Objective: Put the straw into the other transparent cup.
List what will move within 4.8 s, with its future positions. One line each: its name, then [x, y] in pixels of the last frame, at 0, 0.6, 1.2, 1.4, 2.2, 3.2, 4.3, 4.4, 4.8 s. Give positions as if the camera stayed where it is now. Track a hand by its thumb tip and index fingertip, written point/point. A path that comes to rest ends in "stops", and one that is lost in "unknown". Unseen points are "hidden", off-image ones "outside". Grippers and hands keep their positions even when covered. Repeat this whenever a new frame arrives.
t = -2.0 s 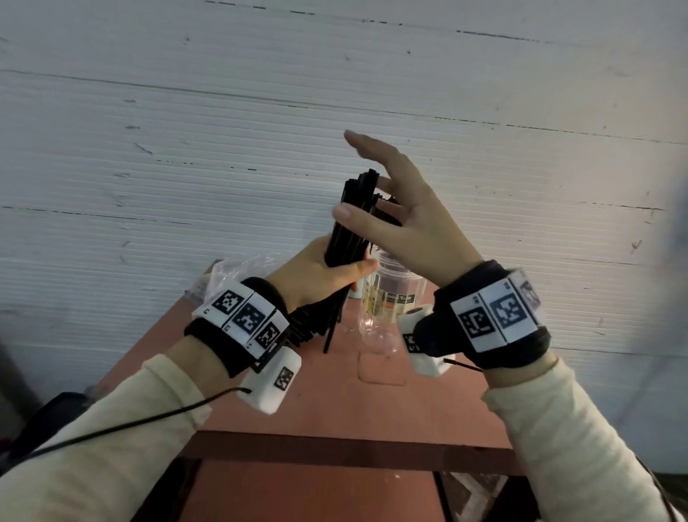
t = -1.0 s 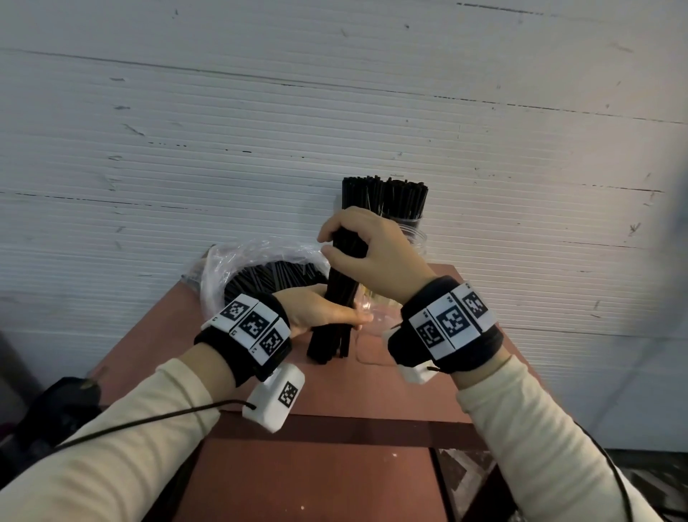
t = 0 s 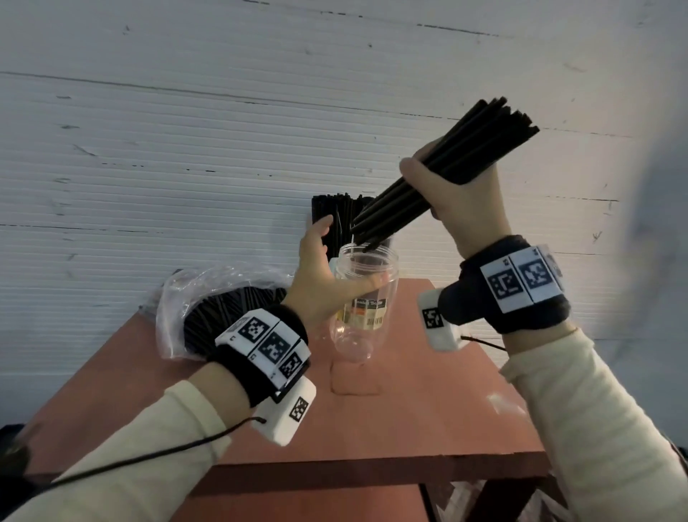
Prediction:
bundle of black straws: [441, 172] [367, 271] [353, 291] stops
bundle of black straws: hidden hidden hidden hidden [228, 325] [261, 316] [313, 312] [313, 313] [311, 327]
left hand: [387, 274]/[332, 217] [379, 294]/[352, 246] [294, 273]/[296, 242] [222, 267]/[232, 247] [180, 313]/[207, 274] [258, 343]/[266, 280] [350, 315]/[346, 317] [350, 314]/[346, 312] [345, 338]/[341, 329]
right hand: [406, 164]/[412, 170] [337, 252]/[363, 265] [316, 214]/[315, 218] [234, 293]/[249, 305] [236, 341]/[220, 327] [292, 341]/[266, 328] [296, 251]/[290, 221] [294, 253]/[291, 220] [295, 272]/[281, 252]

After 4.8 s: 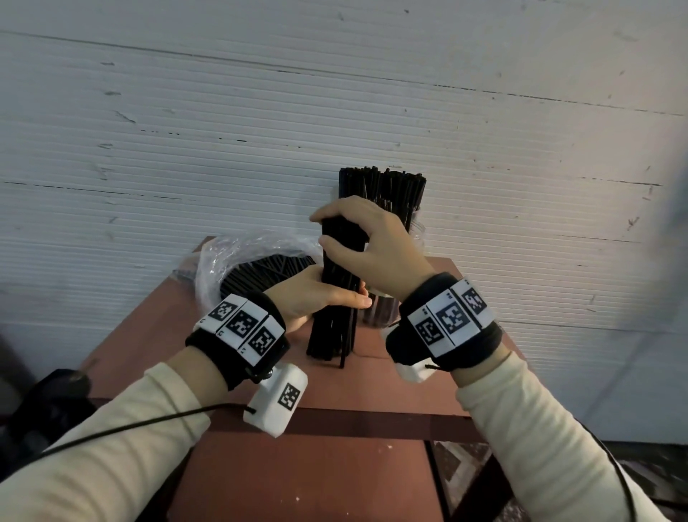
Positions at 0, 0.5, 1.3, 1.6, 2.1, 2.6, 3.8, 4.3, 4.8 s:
bundle of black straws: [338, 288] [342, 287] [444, 205] [468, 158] [420, 196] [390, 243] hidden hidden hidden
left hand: [369, 302]/[365, 294] [380, 304]/[372, 310] [420, 280]/[384, 215] [416, 263]/[359, 194] [408, 265]/[381, 214] [407, 262]/[384, 216] [224, 271]/[242, 242] [224, 265]/[232, 232] [226, 268]/[230, 240]
right hand: [326, 234]/[314, 215] [327, 240]/[325, 218] [413, 196]/[419, 197] [454, 135]/[464, 139] [398, 174]/[421, 177] [376, 192]/[374, 166] [236, 310]/[243, 276] [259, 298]/[240, 290] [278, 292]/[262, 286]

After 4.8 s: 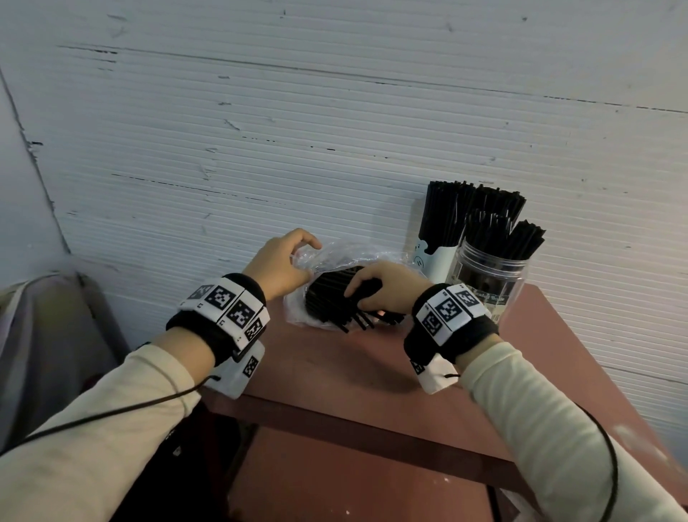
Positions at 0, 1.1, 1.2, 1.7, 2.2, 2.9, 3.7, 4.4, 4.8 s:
bundle of black straws: [346, 288] [446, 285] [434, 311] [432, 307] [437, 311] [430, 284] [605, 171] [506, 242] [494, 263]
left hand: [315, 274]/[321, 247] [485, 302]/[464, 311] [480, 311]/[466, 313] [473, 314]/[463, 312] [470, 332]/[462, 332] [463, 300]/[447, 314] [518, 287]/[460, 207] [504, 289]/[478, 233] [505, 289]/[478, 234]
right hand: [361, 303]/[346, 295] [468, 210]/[449, 192] [441, 237]/[425, 234] [427, 253]/[417, 236] [427, 252]/[422, 239] [447, 238]/[484, 181] [591, 147]/[607, 154] [485, 218]/[501, 228] [487, 201]/[481, 178]

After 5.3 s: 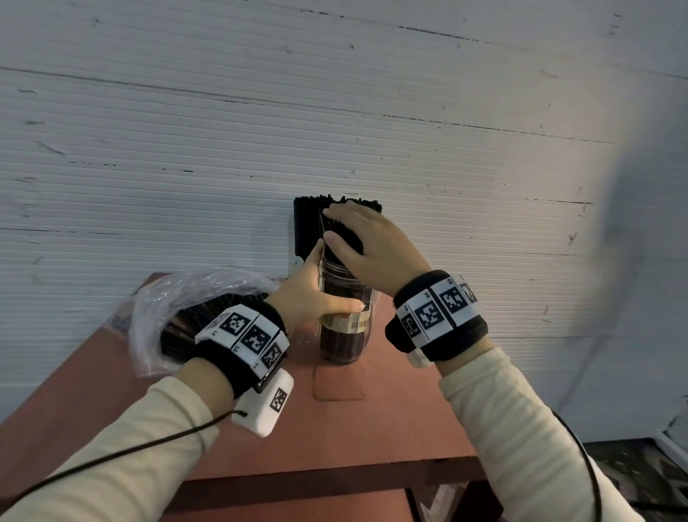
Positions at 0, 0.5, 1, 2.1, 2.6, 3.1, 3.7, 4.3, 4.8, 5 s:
bundle of black straws: hidden hidden hidden [221, 316] [259, 325] [290, 279] [293, 323] [288, 310] [325, 312] [380, 228]
left hand: [367, 305]/[333, 242] [206, 281]/[218, 257] [156, 317]/[195, 288] [166, 316]/[186, 268] [269, 357]/[282, 297] [330, 281]/[310, 292] [334, 309]/[331, 301] [335, 313]/[317, 338] [355, 353]/[353, 344] [366, 308]/[319, 242]
right hand: [329, 230]/[325, 208] [235, 289]/[240, 301] [223, 326]/[241, 303] [243, 327]/[224, 321] [282, 348]/[257, 344] [295, 240]/[288, 189] [266, 259]/[255, 224] [271, 275]/[298, 193] [295, 303]/[311, 305] [355, 207]/[367, 211]

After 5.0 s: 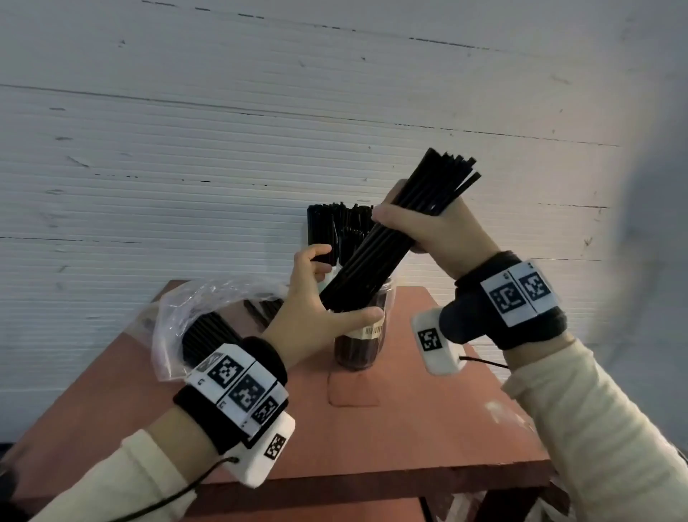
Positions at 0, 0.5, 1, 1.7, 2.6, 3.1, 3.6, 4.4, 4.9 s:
bundle of black straws: [396, 235] [407, 204] [396, 186] [373, 245] [360, 284] hidden hidden hidden hidden
bundle of black straws: hidden hidden hidden hidden hidden hidden hidden [216, 345] [231, 334]
left hand: [382, 313]/[335, 249] [378, 309]/[351, 252] [377, 310]/[357, 254] [378, 309]/[352, 247] [377, 307]/[351, 251] [315, 297]/[314, 257] [186, 320]/[210, 292] [188, 327]/[196, 286] [191, 330]/[200, 287]
right hand: [371, 214]/[383, 218] [399, 175]/[405, 177] [382, 151]/[385, 156] [353, 224]/[364, 228] [346, 237]/[336, 208] [324, 235]/[312, 220] [216, 351]/[222, 332] [223, 369]/[216, 350] [264, 354]/[240, 347]

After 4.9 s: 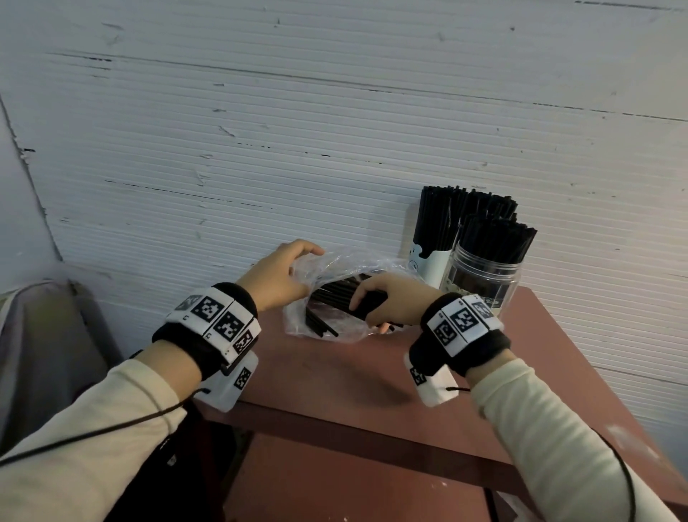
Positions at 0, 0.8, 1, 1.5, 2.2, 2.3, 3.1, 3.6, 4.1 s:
bundle of black straws: [346, 297] [434, 278] [447, 282] [427, 312] [436, 303] [440, 299] [461, 310] [572, 173] [552, 181]
left hand: [313, 287]/[324, 251] [455, 288]/[431, 299] [480, 292]/[460, 306] [463, 321]/[455, 319] [463, 329]/[457, 343] [465, 325]/[456, 339] unknown
right hand: [374, 321]/[353, 311] [469, 233]/[461, 214] [470, 194]/[451, 184] [412, 256]/[403, 244] [430, 252]/[429, 239] [435, 248]/[431, 233] [420, 314]/[421, 291] [549, 148]/[561, 156] [539, 157]/[546, 164]

